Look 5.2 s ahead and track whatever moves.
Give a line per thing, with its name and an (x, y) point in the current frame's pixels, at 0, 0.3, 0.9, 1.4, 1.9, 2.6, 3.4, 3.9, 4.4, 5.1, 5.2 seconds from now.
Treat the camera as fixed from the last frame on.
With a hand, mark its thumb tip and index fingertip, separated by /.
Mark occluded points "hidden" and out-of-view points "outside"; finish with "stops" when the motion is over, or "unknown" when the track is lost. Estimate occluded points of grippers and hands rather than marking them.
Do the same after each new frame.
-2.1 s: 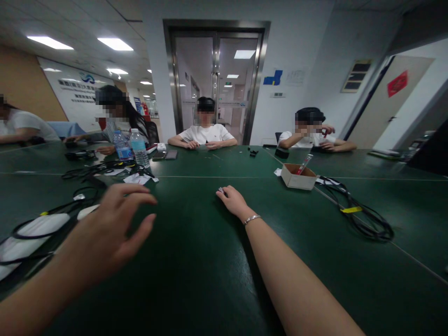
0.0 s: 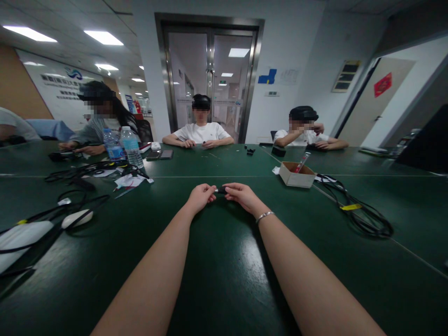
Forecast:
left hand: (216, 186)/(214, 193) (216, 185)/(214, 194) (210, 183)/(209, 197) (208, 183)/(207, 198) (209, 185)/(209, 193) (209, 186)/(211, 186) stops

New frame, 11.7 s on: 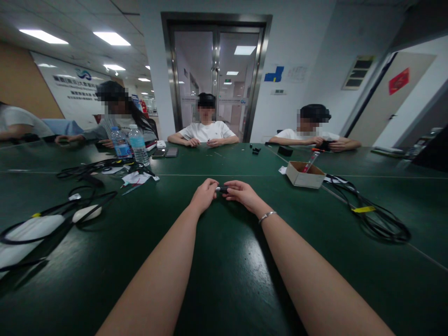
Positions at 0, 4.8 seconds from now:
left hand: (215, 184)/(218, 186) (224, 198)/(222, 193)
right hand: (226, 191)/(225, 185) (304, 187)/(296, 172)

